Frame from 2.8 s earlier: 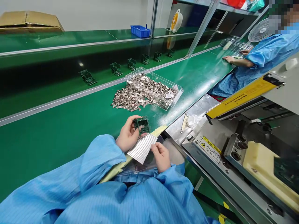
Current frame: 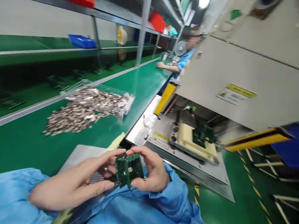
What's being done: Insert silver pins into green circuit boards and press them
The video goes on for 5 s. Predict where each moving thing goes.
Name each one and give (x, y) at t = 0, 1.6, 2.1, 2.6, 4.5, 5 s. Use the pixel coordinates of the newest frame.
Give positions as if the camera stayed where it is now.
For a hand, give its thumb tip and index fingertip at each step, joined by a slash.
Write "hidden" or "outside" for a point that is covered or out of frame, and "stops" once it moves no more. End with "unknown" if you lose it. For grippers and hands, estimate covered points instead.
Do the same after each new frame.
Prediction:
green plastic board frame: (129, 170) (203, 135) stops
green plastic board frame: (202, 136) (148, 153) (141, 149) outside outside outside
small silver pin: hidden hidden hidden hidden (97, 146) (85, 154)
left hand: (112, 177)/(124, 148) (143, 162)/(151, 144) (130, 157)/(140, 138) outside outside (68, 166)/(63, 152)

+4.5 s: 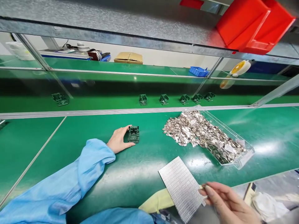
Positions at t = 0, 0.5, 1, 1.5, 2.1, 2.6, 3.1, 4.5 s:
green plastic board frame: (134, 134) (191, 173) (189, 173) (188, 174) (189, 178) (221, 206) (246, 192) (214, 180)
ribbed silver sheet: (181, 188) (181, 188) (181, 188) (181, 188) (181, 188) (181, 188) (180, 194) (190, 185)
small silver pin: (204, 185) (192, 182) hidden hidden hidden hidden hidden hidden
left hand: (134, 144)/(131, 127) (184, 183)/(178, 163) (180, 185)/(180, 170) (177, 179)/(177, 169) (180, 184)/(178, 173) (189, 195)/(186, 179) (204, 181)/(195, 166) (196, 183)/(198, 172)
right hand: (203, 189)/(200, 185) (193, 184)/(191, 186) (181, 180)/(180, 182) (181, 179)/(181, 181) (181, 183)/(184, 188) (206, 209)/(204, 207) (201, 203)/(191, 203) (201, 184)/(199, 185)

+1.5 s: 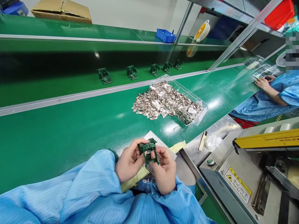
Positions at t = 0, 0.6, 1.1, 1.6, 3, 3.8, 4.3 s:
green plastic board frame: (149, 152) (150, 156) (179, 174) (201, 151) (175, 148) outside hidden
ribbed silver sheet: (155, 149) (155, 149) (155, 149) (154, 160) (151, 150) stops
left hand: (148, 153)/(148, 143) (151, 157)/(149, 147) (159, 162)/(156, 150) (172, 145)/(165, 135) (166, 149)/(168, 139) (186, 176)/(188, 159) outside
right hand: (152, 152)/(152, 153) (151, 156)/(155, 158) (174, 167)/(173, 164) (172, 160)/(165, 162) (170, 148)/(168, 149) (188, 189)/(200, 162) unknown

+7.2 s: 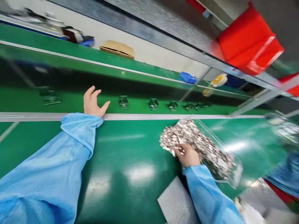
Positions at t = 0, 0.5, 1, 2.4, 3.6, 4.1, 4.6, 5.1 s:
green plastic board frame: (50, 96) (50, 97) (123, 136) (178, 219) outside outside outside (202, 222)
ribbed silver sheet: (177, 203) (177, 203) (177, 203) (177, 203) (177, 203) (177, 203) (177, 203) (178, 222)
left hand: (109, 105)/(99, 91) (63, 106)/(40, 89) (126, 147)/(118, 130) outside/(172, 203) outside/(173, 209) outside/(179, 219) outside/(179, 220) outside/(191, 201)

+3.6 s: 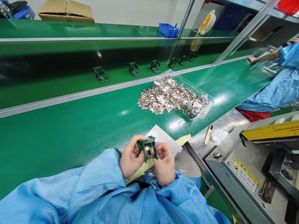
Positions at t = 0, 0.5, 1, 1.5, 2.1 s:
green plastic board frame: (148, 148) (152, 153) (152, 154) (167, 141) (165, 135)
ribbed silver sheet: (161, 141) (161, 141) (161, 141) (163, 152) (162, 154)
left hand: (150, 152)/(146, 141) (153, 153)/(151, 145) (154, 154)/(151, 145) (167, 144)/(163, 134) (166, 139)/(162, 130)
right hand: (149, 150)/(158, 151) (154, 154)/(161, 148) (153, 155)/(160, 152) (181, 152)/(175, 154) (169, 160)/(169, 165)

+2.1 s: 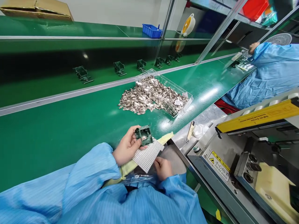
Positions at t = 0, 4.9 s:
green plastic board frame: (143, 135) outside
ribbed silver sheet: (148, 154) (142, 143)
right hand: (153, 159)/(153, 165) (176, 114)/(169, 121)

